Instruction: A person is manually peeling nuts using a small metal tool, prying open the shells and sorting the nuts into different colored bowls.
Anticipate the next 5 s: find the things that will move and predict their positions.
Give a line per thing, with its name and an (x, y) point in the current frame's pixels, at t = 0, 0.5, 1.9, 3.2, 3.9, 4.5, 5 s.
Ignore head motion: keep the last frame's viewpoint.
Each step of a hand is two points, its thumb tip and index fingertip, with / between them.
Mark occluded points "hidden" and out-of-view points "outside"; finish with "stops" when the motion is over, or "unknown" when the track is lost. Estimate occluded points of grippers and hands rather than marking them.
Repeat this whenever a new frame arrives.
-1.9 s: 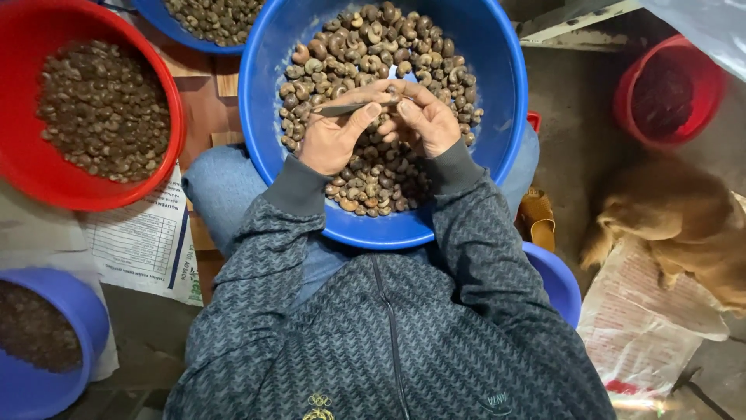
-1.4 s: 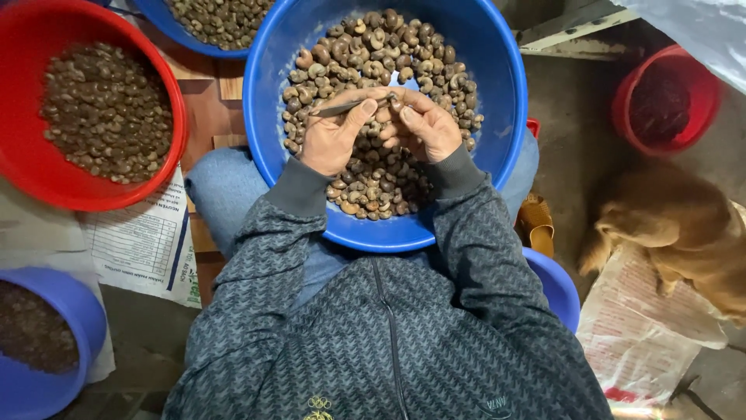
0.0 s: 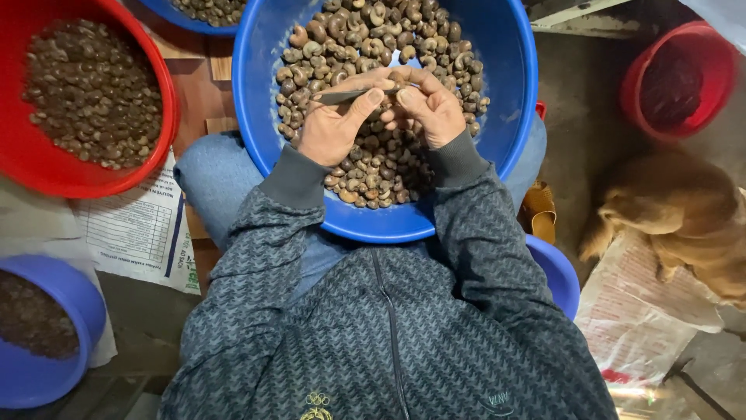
left hand: (378, 97)/(389, 88) (372, 87)/(379, 74) (374, 91)/(382, 82) (379, 98)/(386, 90) (373, 94)/(380, 79) (378, 90)/(382, 86) (366, 84)/(373, 80)
right hand: (403, 95)/(397, 71) (389, 109)/(393, 74) (393, 102)/(400, 70) (385, 110)/(390, 76) stops

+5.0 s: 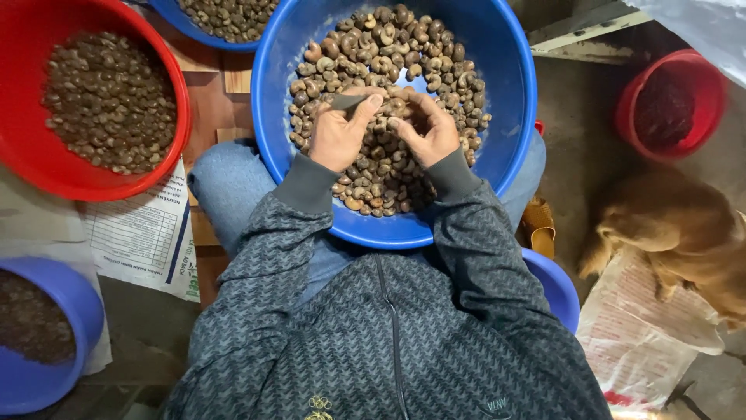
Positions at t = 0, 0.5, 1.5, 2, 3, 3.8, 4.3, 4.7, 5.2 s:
small metal peeling knife: (353, 102) (343, 98) (343, 95) (324, 90) (324, 84) (328, 87) (324, 81) (322, 82) (322, 88)
brown cashew nut: (396, 108) (573, 159) hidden hidden hidden hidden hidden hidden hidden
left hand: (375, 98)/(381, 95) (365, 96)/(373, 89) (369, 101)/(375, 91) (343, 83)/(356, 70) (348, 80)/(354, 67) (348, 77)/(359, 70) (349, 78)/(355, 69) (350, 80)/(355, 73) (347, 80)/(356, 76)
right hand: (394, 120)/(401, 94) (566, 164)/(586, 149) (566, 193)/(580, 181) (401, 106)/(396, 87) (379, 100)/(385, 94) (377, 109)/(374, 94) (387, 107)/(391, 106) (385, 108)/(391, 107) (400, 100)/(402, 97)

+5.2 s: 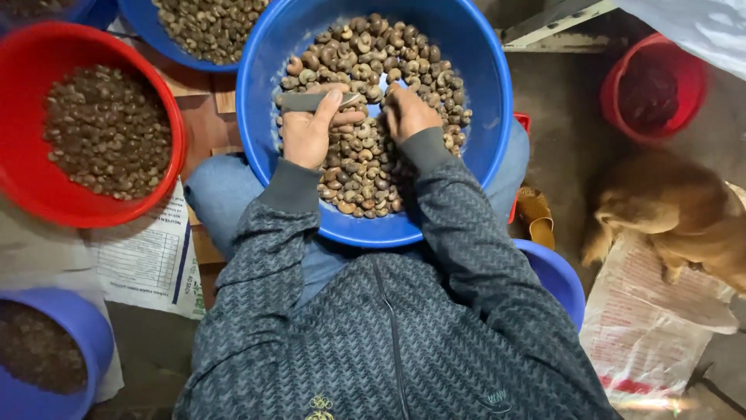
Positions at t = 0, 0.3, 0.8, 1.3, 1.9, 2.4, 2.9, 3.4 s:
left hand: (335, 92)/(343, 87) (338, 97)/(344, 86) (340, 93)/(345, 82) (347, 94)/(352, 84) (351, 90)/(359, 83) (344, 94)/(353, 87) (348, 98)/(353, 90) (340, 99)/(349, 89)
right hand: (390, 107)/(392, 104) (382, 98)/(375, 74) (371, 98)/(371, 88) (368, 97)/(364, 77) (364, 98)/(360, 80) (362, 98)/(361, 79) (362, 101)/(365, 81) (365, 105)/(366, 85)

